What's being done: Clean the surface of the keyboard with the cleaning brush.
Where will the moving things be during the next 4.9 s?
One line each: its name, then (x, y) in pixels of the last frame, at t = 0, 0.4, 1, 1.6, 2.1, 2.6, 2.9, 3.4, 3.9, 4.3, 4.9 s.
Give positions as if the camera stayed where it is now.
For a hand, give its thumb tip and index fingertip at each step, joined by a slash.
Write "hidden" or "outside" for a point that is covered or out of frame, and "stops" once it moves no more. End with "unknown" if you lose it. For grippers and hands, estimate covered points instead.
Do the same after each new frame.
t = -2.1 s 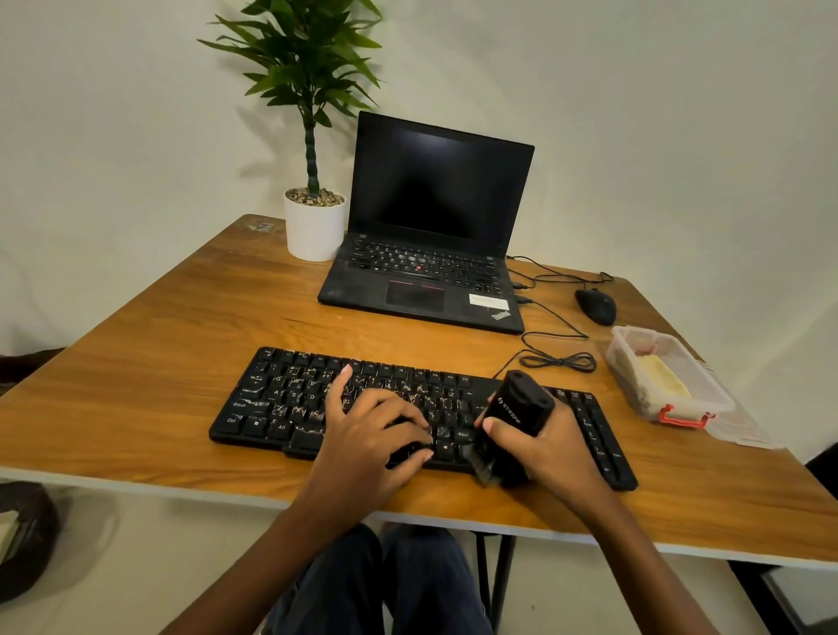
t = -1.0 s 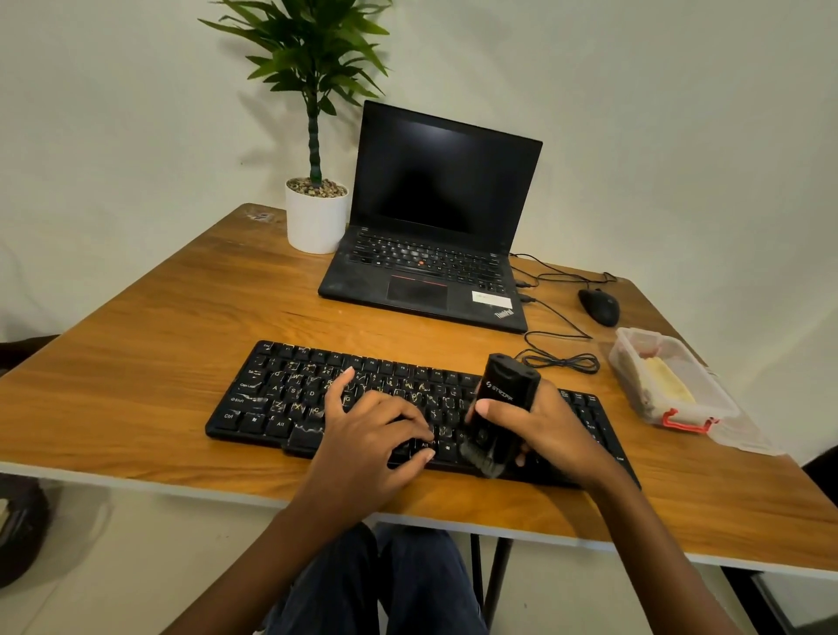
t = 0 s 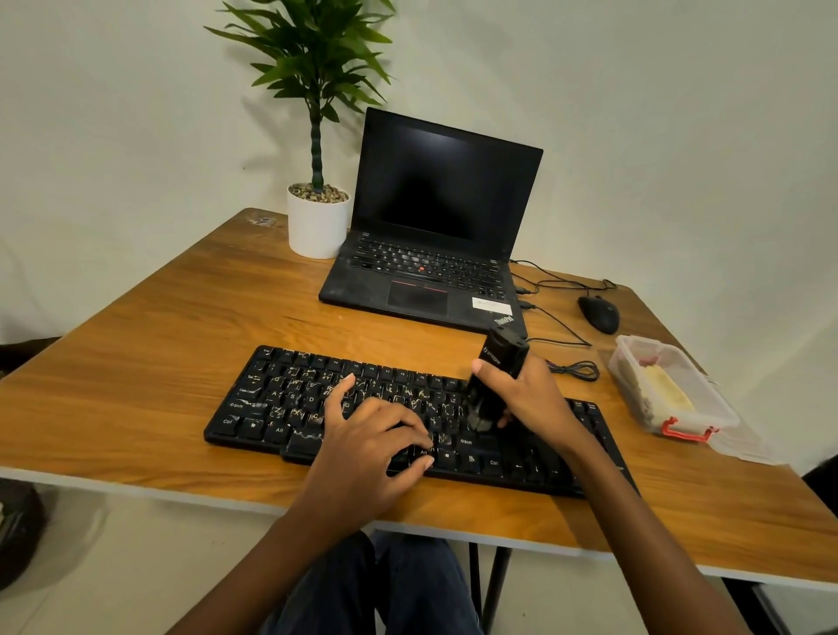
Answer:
black cleaning brush: (495, 376) (490, 377) (486, 371) (474, 359) (482, 359) (475, 354) (468, 345) (452, 343) (457, 343) (464, 345) (457, 351)
left hand: (435, 457)/(431, 448) (435, 456)/(432, 449) (435, 454)/(431, 446) (434, 455)/(431, 447) (434, 454)/(431, 446) (434, 454)/(431, 447) (434, 454)/(431, 449) (434, 456)/(431, 450) (435, 458)/(432, 452) (437, 457)/(434, 451) (447, 478)/(437, 449)
right hand: (473, 362)/(481, 365) (467, 360)/(475, 365) (461, 355)/(474, 363) (453, 345)/(465, 347) (457, 348)/(466, 346) (452, 339)/(462, 341) (445, 328)/(456, 332) (432, 327)/(441, 328) (438, 325)/(445, 330) (442, 330)/(451, 328) (439, 337)/(449, 327)

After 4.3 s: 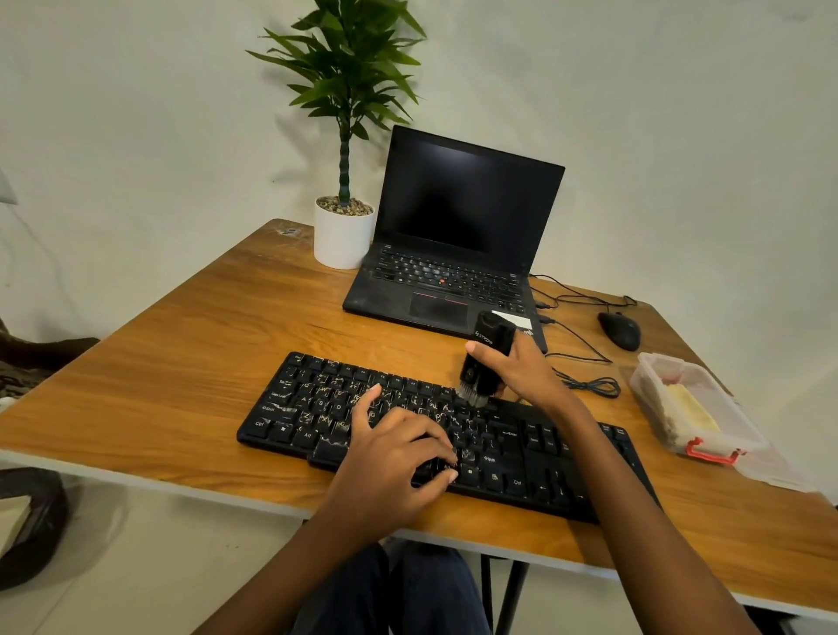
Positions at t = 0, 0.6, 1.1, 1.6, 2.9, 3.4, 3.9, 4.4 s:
black cleaning brush: (486, 357) (479, 363) (486, 368) (491, 380) (490, 402) (489, 385) (498, 399) (504, 411)
left hand: (460, 469)/(456, 463) (469, 490)/(459, 460) (469, 486)/(460, 458) (468, 486)/(460, 458) (469, 485)/(460, 457) (469, 486)/(460, 459) (467, 485)/(459, 458) (471, 488)/(453, 445)
right hand: (464, 342)/(473, 341) (462, 349)/(471, 340) (469, 356)/(477, 350) (471, 364)/(483, 359) (468, 386)/(476, 381) (469, 363)/(481, 371) (472, 385)/(484, 385) (479, 396)/(490, 386)

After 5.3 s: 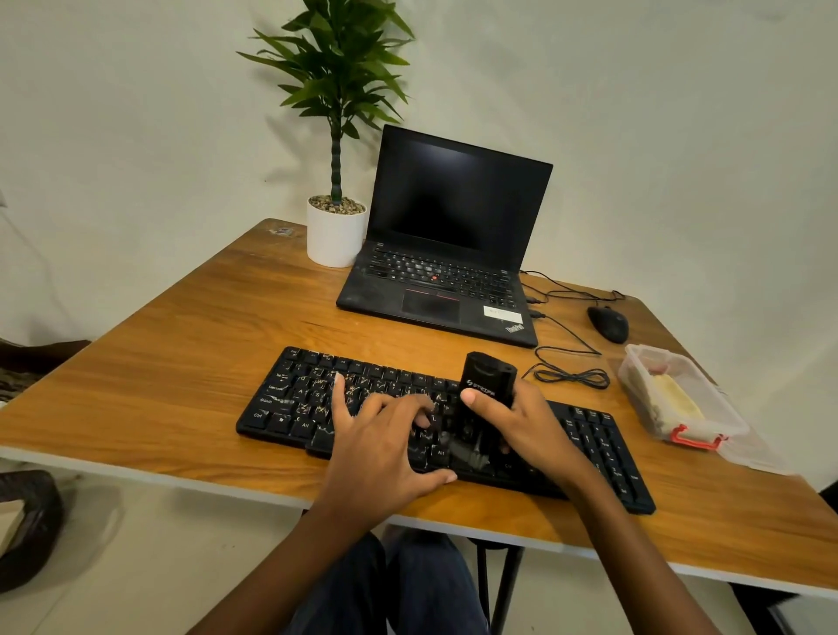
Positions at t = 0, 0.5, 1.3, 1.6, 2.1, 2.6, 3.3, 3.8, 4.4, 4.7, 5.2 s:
black cleaning brush: (481, 406) (467, 392) (514, 369) (495, 378) (469, 383) (475, 370) (464, 367) (460, 367) (460, 363) (478, 357) (464, 355)
left hand: (462, 475)/(431, 405) (461, 477)/(431, 391) (463, 469)/(432, 382) (465, 466)/(421, 425) (463, 461)/(421, 426) (464, 463)/(422, 425) (463, 462)/(423, 425) (463, 463)/(422, 427) (454, 467)/(417, 433) (328, 357)/(330, 337) (291, 335)/(308, 332)
right hand: (458, 389)/(466, 385) (443, 382)/(450, 375) (504, 346)/(513, 344) (466, 368)/(485, 359) (441, 370)/(457, 365) (446, 354)/(465, 349) (443, 350)/(455, 345) (434, 356)/(445, 349) (435, 352)/(447, 339) (461, 341)/(474, 335) (446, 340)/(458, 333)

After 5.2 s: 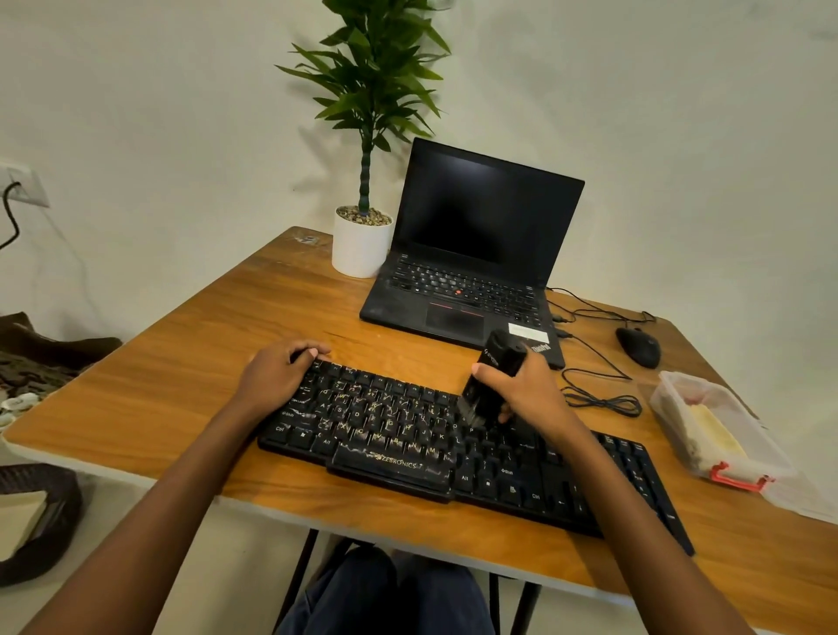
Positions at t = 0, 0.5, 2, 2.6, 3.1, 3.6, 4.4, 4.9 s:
black cleaning brush: (491, 377) (472, 367) (455, 363) (437, 359) (457, 364) (436, 358) (438, 351) (406, 348)
left hand: (314, 348)/(331, 345) (313, 347)/(329, 345) (402, 391)/(411, 381) (404, 390)/(411, 380) (405, 387)/(411, 380) (404, 387)/(409, 379) (332, 372)/(340, 358) (324, 355)/(339, 356)
right hand: (472, 361)/(485, 354) (453, 356)/(465, 346) (443, 370)/(453, 336) (426, 363)/(437, 334) (444, 365)/(449, 334) (423, 360)/(440, 331) (427, 350)/(439, 325) (400, 348)/(409, 321)

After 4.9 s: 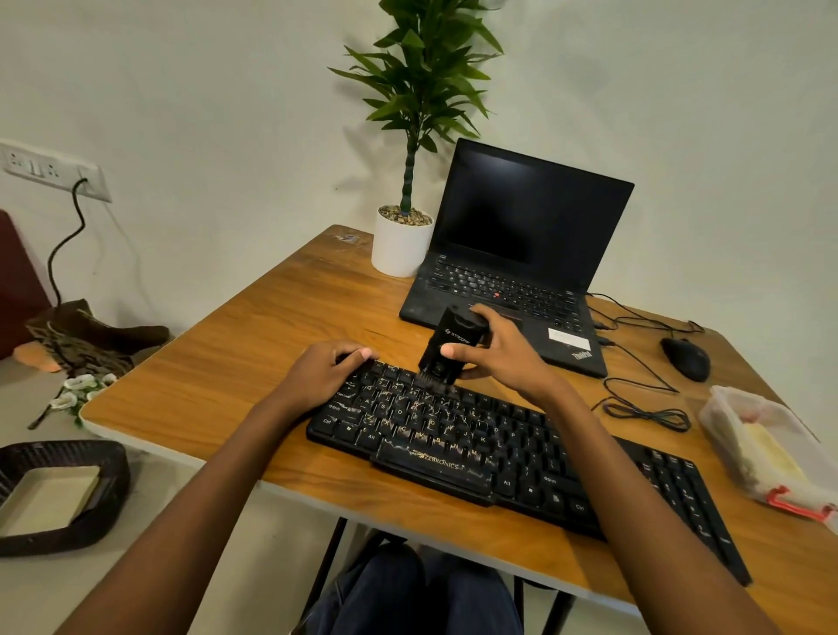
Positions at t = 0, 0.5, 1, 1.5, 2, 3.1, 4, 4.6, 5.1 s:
black cleaning brush: (450, 348) (464, 348) (470, 352) (474, 353) (458, 345) (411, 331) (389, 326) stops
left hand: (368, 351)/(382, 354) (366, 349)/(378, 352) (368, 351)/(378, 352) (367, 351)/(378, 353) (367, 352)/(378, 352) (361, 347)/(374, 352) (352, 341)/(365, 353) (343, 343)/(359, 326) (346, 342)/(360, 324)
right hand: (444, 348)/(453, 322) (455, 349)/(460, 325) (465, 352)/(468, 328) (469, 351)/(473, 327) (452, 342)/(461, 321) (395, 335)/(411, 305) (374, 330)/(387, 301) (366, 331)/(378, 302) (374, 329)/(382, 298)

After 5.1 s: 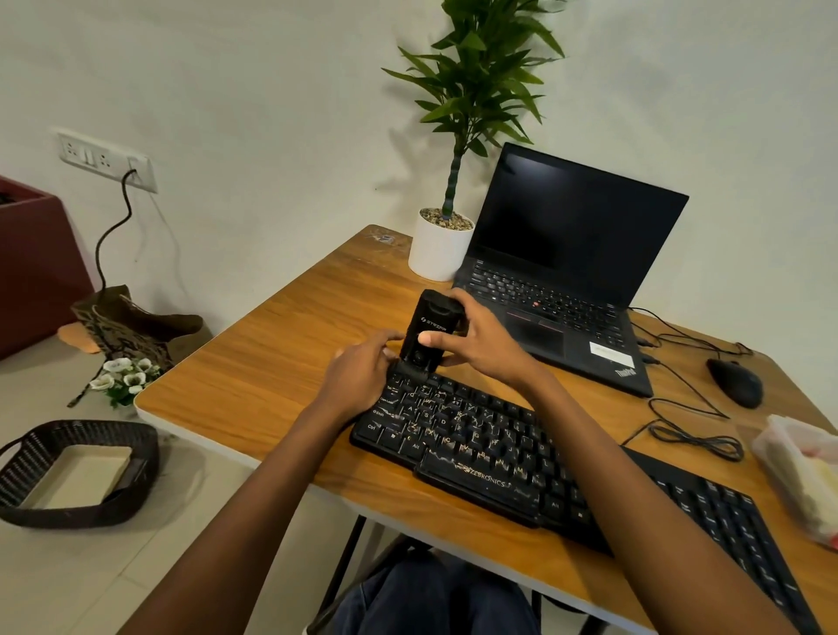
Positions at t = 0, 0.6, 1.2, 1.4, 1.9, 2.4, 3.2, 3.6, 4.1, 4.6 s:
black cleaning brush: (429, 334) (423, 337) (601, 407) (616, 413) (576, 418) (579, 410) (572, 413) (559, 413) (565, 426) (571, 431)
left hand: (388, 346)/(402, 328) (391, 355)/(400, 359) (393, 356)/(403, 359) (403, 353)/(405, 339) (510, 514)/(462, 419) (514, 502)/(451, 408) (514, 494)/(449, 425) stops
right hand: (422, 336)/(431, 304) (414, 343)/(423, 308) (598, 411)/(593, 371) (603, 413)/(612, 378) (556, 400)/(564, 404) (556, 394)/(571, 397) (548, 395)/(564, 401) (535, 392)/(549, 399) (533, 416)/(552, 411) (542, 423)/(557, 422)

